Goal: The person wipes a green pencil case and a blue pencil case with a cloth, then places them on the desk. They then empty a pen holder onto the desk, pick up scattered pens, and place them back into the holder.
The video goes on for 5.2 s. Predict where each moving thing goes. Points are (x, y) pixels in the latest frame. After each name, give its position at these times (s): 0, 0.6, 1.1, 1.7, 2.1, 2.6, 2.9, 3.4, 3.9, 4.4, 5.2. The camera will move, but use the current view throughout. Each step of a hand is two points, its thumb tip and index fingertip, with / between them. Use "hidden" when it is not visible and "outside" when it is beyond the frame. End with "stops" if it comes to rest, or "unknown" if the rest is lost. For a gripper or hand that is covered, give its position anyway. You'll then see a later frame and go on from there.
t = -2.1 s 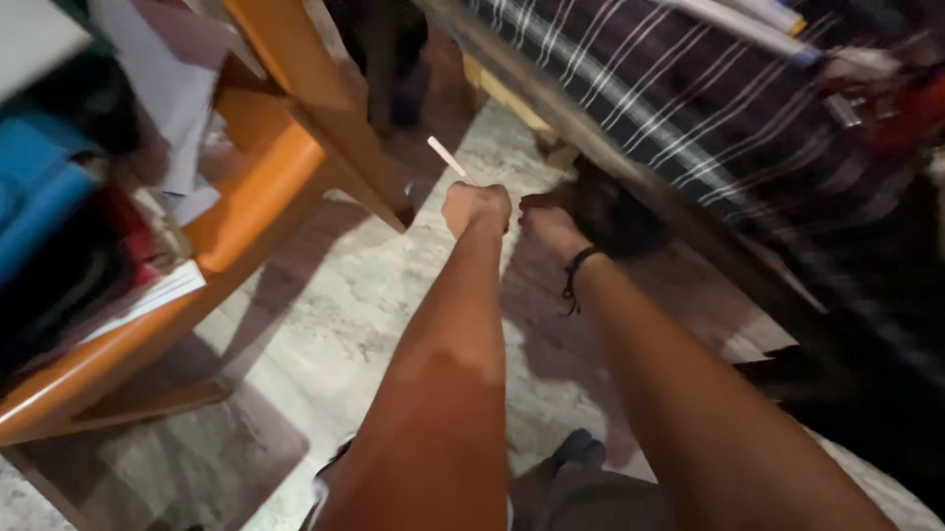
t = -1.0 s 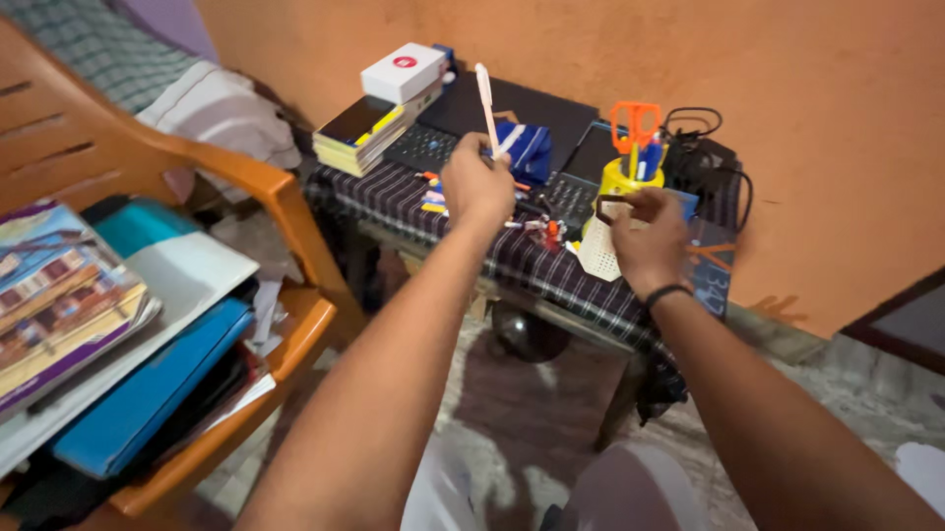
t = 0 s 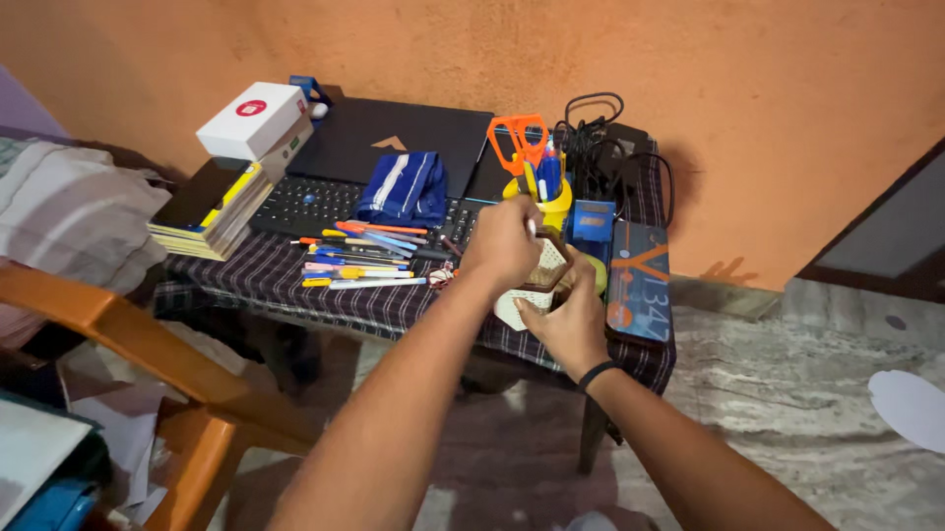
cream hexagonal pen holder with brown rim: (534, 286) (522, 281) (523, 278) (517, 273) (519, 274) (518, 275) (532, 279) (519, 279) (520, 276) (529, 284) (537, 281)
translucent pen with orange cap: (375, 232) (375, 232) (375, 232) (375, 232) (391, 236) (450, 186) (483, 205) (536, 236) stops
orange pen: (390, 227) (390, 227) (390, 227) (390, 227) (390, 227) (390, 227) (390, 227) (390, 227) (386, 246) (511, 221) hidden
left hand: (534, 238)/(537, 221) (479, 240)/(466, 226) (389, 238)/(375, 246) (380, 223)/(342, 241) (370, 226)/(352, 231) (450, 179)/(418, 139) (528, 232)/(530, 207) (386, 226)/(364, 233) (358, 221)/(347, 235) (507, 209)/(497, 189) (525, 253)/(521, 235)
right hand: (516, 302)/(564, 249) (513, 319)/(545, 272) (519, 317)/(541, 278) (515, 315)/(538, 270) (514, 316)/(535, 271) (514, 317)/(537, 267) (515, 317)/(537, 267) (514, 320)/(538, 276) stops

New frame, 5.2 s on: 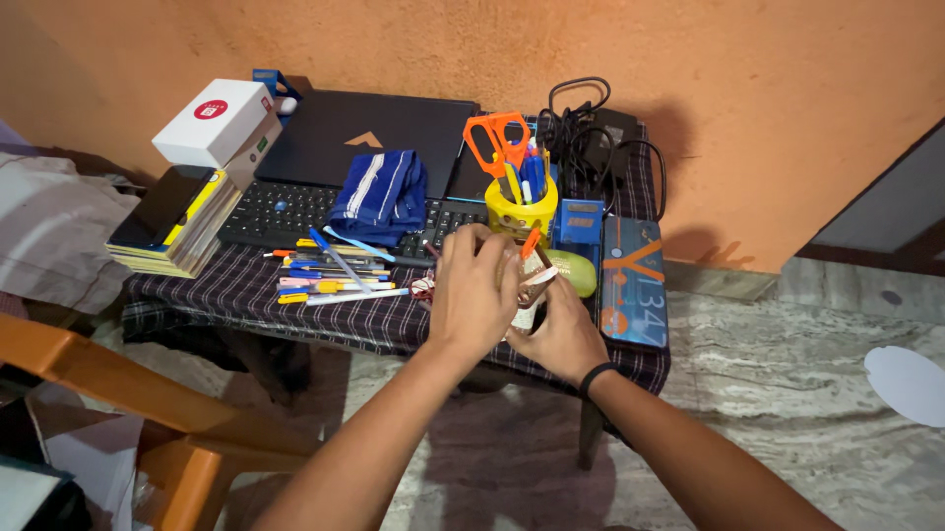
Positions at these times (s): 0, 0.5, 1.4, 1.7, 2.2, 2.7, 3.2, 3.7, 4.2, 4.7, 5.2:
cream hexagonal pen holder with brown rim: (529, 292) (529, 294) (521, 272) (509, 210) outside outside outside outside outside outside outside
pale pink pen: (539, 277) (539, 277) (485, 183) outside hidden hidden hidden hidden hidden hidden hidden
translucent pen with orange cap: (529, 246) (529, 246) (507, 202) (491, 77) hidden outside outside outside hidden hidden hidden
orange pen: hidden hidden (487, 244) (456, 160) outside outside outside outside hidden hidden hidden
left hand: (514, 262)/(508, 242) (515, 266)/(511, 247) (546, 277)/(481, 197) (533, 207)/(447, 95) outside outside outside outside outside outside outside
right hand: (505, 333)/(530, 278) (504, 332)/(531, 274) (506, 324)/(527, 280) (485, 266)/(506, 224) (355, 84)/outside (382, 40)/outside outside outside outside outside outside

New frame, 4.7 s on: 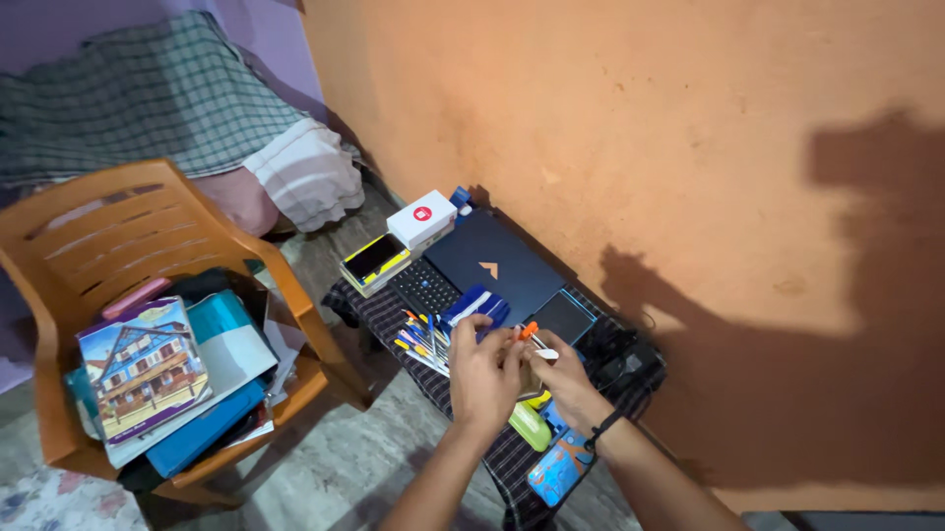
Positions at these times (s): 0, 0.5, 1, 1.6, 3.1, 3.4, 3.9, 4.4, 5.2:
cream hexagonal pen holder with brown rim: (524, 372) (526, 351) (529, 346) (530, 346) (519, 353) (520, 350) (517, 357) (516, 356) (531, 341)
pale pink pen: (542, 351) (541, 327) (535, 311) (529, 300) (522, 316) (516, 317) (514, 319) (515, 315) (522, 312)
translucent pen with orange cap: (527, 333) (533, 319) (530, 319) (527, 307) hidden (506, 317) (508, 315) (507, 317) (514, 307)
left hand: (521, 344)/(514, 331) (526, 333)/(524, 319) (529, 335)/(527, 318) (524, 313)/(519, 303) (516, 316)/(511, 288) (505, 323)/(508, 289) (508, 315)/(502, 285) (502, 319)/(496, 290) (514, 310)/(505, 298)
right hand: (526, 352)/(520, 343) (525, 331)/(514, 321) (534, 322)/(518, 322) (534, 321)/(516, 315) (528, 328)/(510, 320) (527, 325)/(508, 321) (522, 330)/(505, 325) (522, 329)/(502, 323) (525, 319)/(506, 318)

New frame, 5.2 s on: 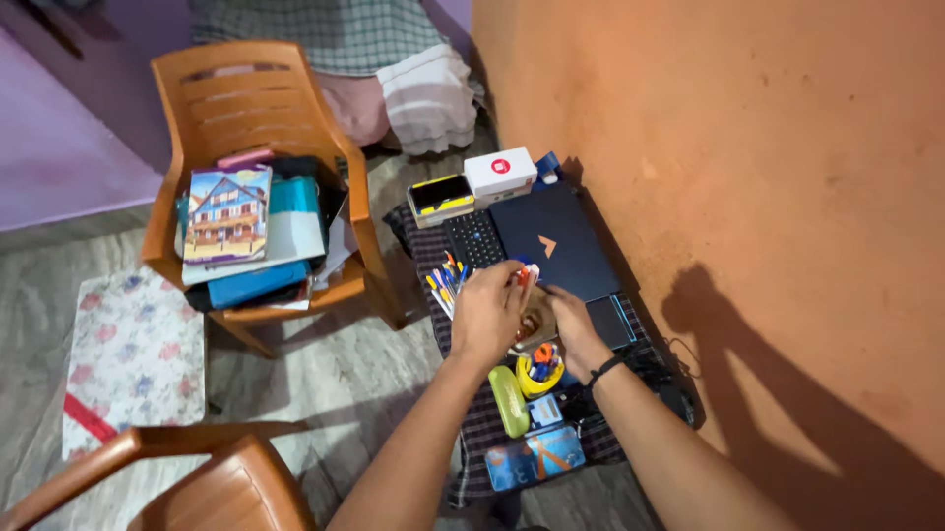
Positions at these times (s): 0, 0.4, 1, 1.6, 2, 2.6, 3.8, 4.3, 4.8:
cream hexagonal pen holder with brown rim: (533, 322) (538, 325) (536, 316) (488, 313) (487, 314) (500, 299) (501, 294) stops
pale pink pen: (529, 288) (534, 289) (536, 284) (484, 276) (482, 276) (498, 269) (504, 262) (513, 259) (504, 255)
translucent pen with orange cap: (523, 279) (527, 282) (528, 276) (479, 269) (478, 268) (494, 257) (494, 261) (501, 264) hidden
left hand: (521, 282)/(518, 267) (526, 285)/(521, 269) (526, 282)/(524, 263) (473, 268)/(475, 256) (466, 272)/(472, 259) (484, 264)/(487, 251) (483, 265)/(493, 250) (488, 266)/(498, 250) (483, 263)/(492, 245)
right hand: (542, 298)/(526, 290) (545, 295)/(528, 289) (548, 290)/(532, 282) (507, 293)/(497, 284) (510, 293)/(500, 281) (515, 281)/(503, 271) (513, 272)/(502, 266) stops

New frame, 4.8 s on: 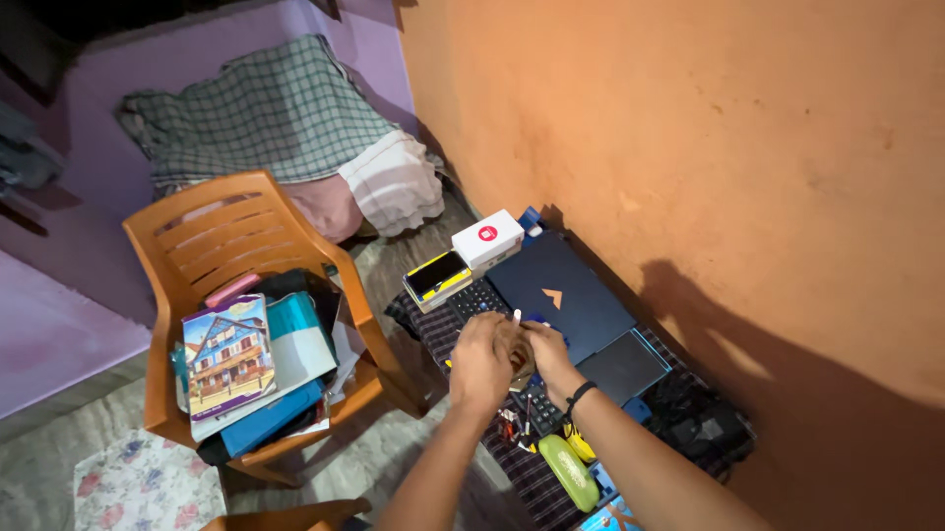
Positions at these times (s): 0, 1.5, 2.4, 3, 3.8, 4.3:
cream hexagonal pen holder with brown rim: (518, 355) (567, 379) (564, 372) (564, 369) (557, 350) (545, 355)
pale pink pen: (515, 322) (585, 364) (580, 353) (572, 343) (571, 326) (560, 338)
translucent pen with orange cap: hidden (558, 375) (556, 359) hidden hidden (525, 349)
orange pen: hidden (559, 386) (554, 377) (549, 369) (539, 357) (526, 357)
clear pen with dark blue cap: hidden (486, 335) (492, 339) (556, 328) (549, 331) (543, 342)
left hand: (498, 335)/(501, 316) (485, 351)/(477, 348) (493, 350)/(483, 341) (552, 336)/(563, 316) (557, 376)/(546, 294) (535, 370)/(544, 305)
right hand: (522, 331)/(509, 325) (590, 383)/(588, 365) (588, 375)/(585, 357) (573, 361)/(566, 348) (569, 354)/(566, 338) (552, 365)/(568, 358)

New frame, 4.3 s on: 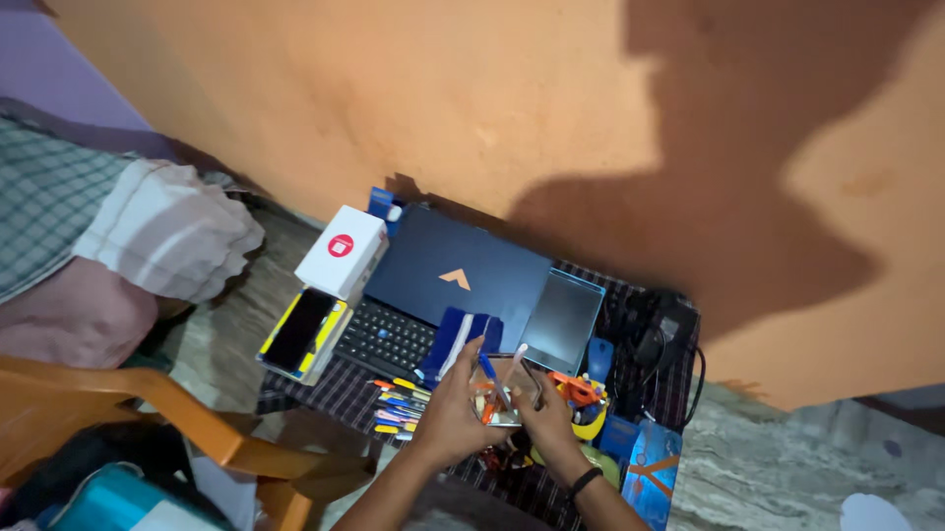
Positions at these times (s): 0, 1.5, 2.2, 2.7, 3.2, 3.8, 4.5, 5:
cream hexagonal pen holder with brown rim: (503, 391) (546, 471) stops
pale pink pen: (514, 364) (565, 458) (568, 467) stops
translucent pen with orange cap: (480, 403) (526, 471) stops
orange pen: (486, 413) (528, 480) stops
clear pen with dark blue cap: (495, 379) (542, 457) stops
light blue pen: (444, 406) (444, 406) (444, 406) (422, 388) (474, 444) (480, 417) (556, 447) (558, 456)
left hand: (511, 431)/(475, 336) (531, 503)/(511, 439) (486, 460)/(475, 434) (453, 425)/(464, 401) (472, 452)/(476, 445) (479, 448)/(480, 419) (568, 477)/(562, 447) (445, 412)/(452, 402)
right hand: (514, 391)/(524, 369) (536, 486)/(571, 460) (537, 491)/(568, 456) (536, 494)/(567, 454) (536, 495)/(561, 461) stops

